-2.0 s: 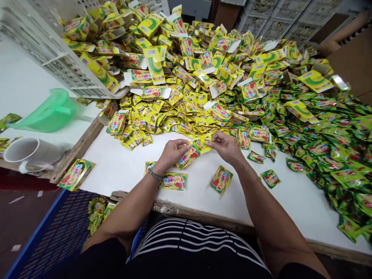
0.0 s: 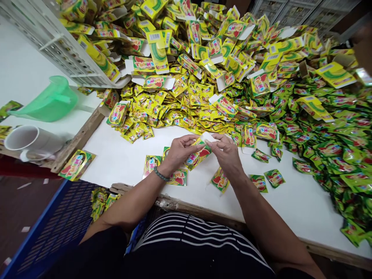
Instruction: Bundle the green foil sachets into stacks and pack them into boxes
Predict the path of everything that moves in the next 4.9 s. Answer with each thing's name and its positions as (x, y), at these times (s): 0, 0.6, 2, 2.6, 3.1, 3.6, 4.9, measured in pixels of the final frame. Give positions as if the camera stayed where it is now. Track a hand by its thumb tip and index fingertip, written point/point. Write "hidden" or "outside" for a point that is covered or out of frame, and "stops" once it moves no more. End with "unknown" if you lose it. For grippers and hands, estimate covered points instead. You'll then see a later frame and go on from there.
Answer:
yellow-green printed box: (198, 154) (197, 155) (195, 157) (171, 157) (165, 157) stops
yellow-green printed box: (220, 179) (220, 179) (220, 179) (230, 161) (205, 151) (207, 162) (220, 161)
yellow foil sachet: hidden hidden hidden hidden hidden (232, 126) (221, 150)
left hand: (207, 147)/(203, 140) (208, 147)/(202, 139) (205, 146)/(204, 145) (180, 146)/(183, 149) (211, 145)/(201, 142) (212, 163)/(204, 151) (222, 158)/(213, 149)
right hand: (207, 141)/(205, 149) (207, 147)/(205, 146) (205, 152)/(199, 147) (218, 168)/(224, 155) (218, 134)/(213, 133) (237, 125)/(233, 121) (247, 159)/(251, 150)

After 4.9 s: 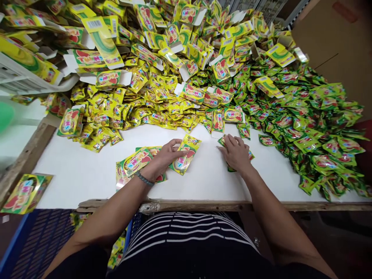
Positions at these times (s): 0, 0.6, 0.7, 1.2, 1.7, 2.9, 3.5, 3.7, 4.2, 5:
yellow-green printed box: (184, 157) (183, 161) (184, 161) (182, 163) (180, 162) (182, 159) (181, 160) (181, 158) (179, 160) (147, 154)
yellow-green printed box: (218, 120) (218, 120) (218, 120) (218, 120) (218, 120) (218, 120) (218, 120) (218, 120) (218, 120) (191, 150)
green foil sachet: (224, 142) (218, 149) (215, 145) (194, 146) hidden hidden hidden hidden hidden hidden
left hand: (192, 152)/(185, 143) (191, 156)/(187, 150) (192, 157)/(188, 152) (194, 158)/(191, 150) (192, 154)/(186, 147) (190, 151)/(182, 141) (187, 149)/(184, 140) (185, 146)/(184, 139) (184, 146)/(183, 145) (187, 154)/(184, 135)
right hand: (220, 146)/(223, 137) (214, 146)/(217, 141) (211, 144)/(212, 140) (193, 151)/(193, 136) (188, 152)/(188, 135) (189, 146)/(188, 142) (191, 151)/(186, 146) (190, 153)/(187, 146) (185, 154)/(179, 149) (193, 164)/(191, 141)

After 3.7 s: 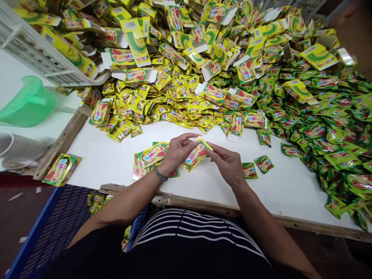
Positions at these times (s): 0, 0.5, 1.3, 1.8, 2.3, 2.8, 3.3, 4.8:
yellow-green printed box: (196, 155) (193, 157) (163, 147) stops
yellow-green printed box: (236, 124) (236, 124) (207, 148) (208, 181) (211, 149) (213, 151) (204, 149) (212, 156)
green foil sachet: hidden hidden (233, 127) (227, 134) (235, 134) (227, 141) (213, 136) hidden
left hand: (202, 143)/(200, 137) (201, 143)/(199, 142) (202, 152)/(200, 132) (201, 189)/(201, 173) (219, 152)/(209, 144) (222, 152)/(214, 146) (213, 142)/(202, 139) (223, 150)/(213, 143)
right hand: (206, 151)/(203, 143) (201, 151)/(195, 146) (207, 163)/(207, 140) (221, 136)/(228, 133) (235, 132)/(230, 132) (227, 137)/(225, 140) (217, 126)/(213, 123) (221, 143)/(220, 145)

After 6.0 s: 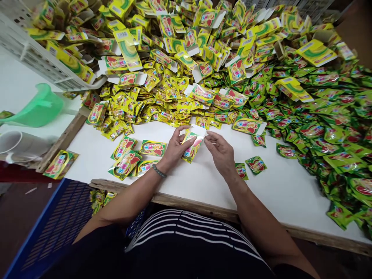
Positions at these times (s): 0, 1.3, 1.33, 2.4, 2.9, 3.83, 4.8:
yellow-green printed box: (191, 147) (195, 154) (195, 154) (189, 154) (174, 155) (147, 156) (147, 156)
yellow-green printed box: (247, 126) (247, 126) (247, 126) (247, 126) (241, 126) (194, 152) (204, 158)
yellow foil sachet: hidden hidden hidden hidden hidden (213, 140) (218, 152)
left hand: (199, 139)/(191, 129) (203, 145)/(200, 145) (202, 145)/(199, 144) (198, 141)/(194, 134) (178, 142)/(173, 129) (194, 148)/(189, 147) (212, 154)/(205, 152)
right hand: (206, 142)/(206, 132) (205, 146)/(203, 146) (205, 146)/(202, 146) (196, 150)/(190, 145) (236, 132)/(245, 117) (209, 136)/(216, 132) (214, 147)/(214, 147)

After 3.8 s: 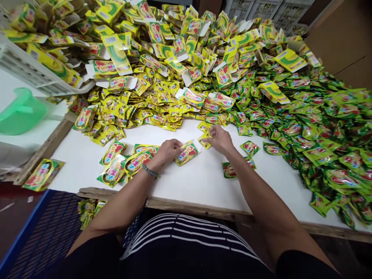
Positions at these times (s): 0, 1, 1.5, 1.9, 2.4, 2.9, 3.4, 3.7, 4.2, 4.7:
yellow-green printed box: (187, 153) (197, 160) (202, 159) (201, 165) (199, 163) (197, 162) (197, 153) (195, 157) stops
green foil sachet: (229, 170) (229, 170) (229, 170) (231, 168) (215, 155) (208, 153) hidden hidden hidden hidden
yellow foil sachet: (206, 141) (210, 152) (211, 150) (213, 156) hidden hidden hidden hidden hidden hidden
left hand: (187, 150)/(183, 149) (204, 155)/(198, 153) (210, 155)/(202, 151) (210, 161)/(204, 155) (209, 160)/(204, 156) (208, 158)/(203, 152) (204, 145)/(196, 135) (206, 151)/(199, 143) (208, 153)/(197, 143) (204, 148)/(199, 143)
right hand: (202, 138)/(208, 134) (207, 148)/(207, 148) (223, 146)/(222, 142) (228, 170)/(230, 165) (210, 155)/(210, 155) (209, 154)/(211, 140) (211, 147)/(214, 140) (206, 150)/(201, 145) (205, 150)/(202, 148) (206, 152)/(199, 150)

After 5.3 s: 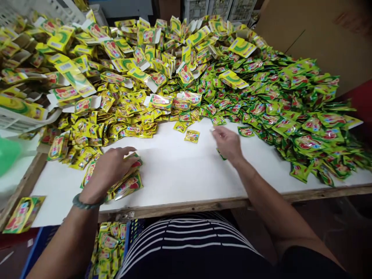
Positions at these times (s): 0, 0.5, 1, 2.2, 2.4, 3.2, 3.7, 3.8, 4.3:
yellow-green printed box: (131, 164) (149, 156) stops
yellow-green printed box: (181, 104) (181, 104) (181, 104) (173, 135) (183, 146) (191, 154) stops
green foil sachet: (220, 135) (218, 134) (206, 136) hidden hidden (204, 142) (200, 138) stops
yellow foil sachet: (192, 136) (192, 137) (192, 135) hidden hidden (195, 146) hidden hidden hidden
left hand: (138, 156)/(138, 154) (188, 134)/(180, 136) (201, 137)/(192, 133) (181, 142)/(168, 135) (187, 148)/(178, 141) (198, 150)/(192, 147) (198, 149)/(193, 142) (197, 148)/(193, 141) (196, 146)/(191, 140)
right hand: (210, 132)/(209, 130) (214, 133)/(217, 133) (201, 135)/(206, 131) unknown

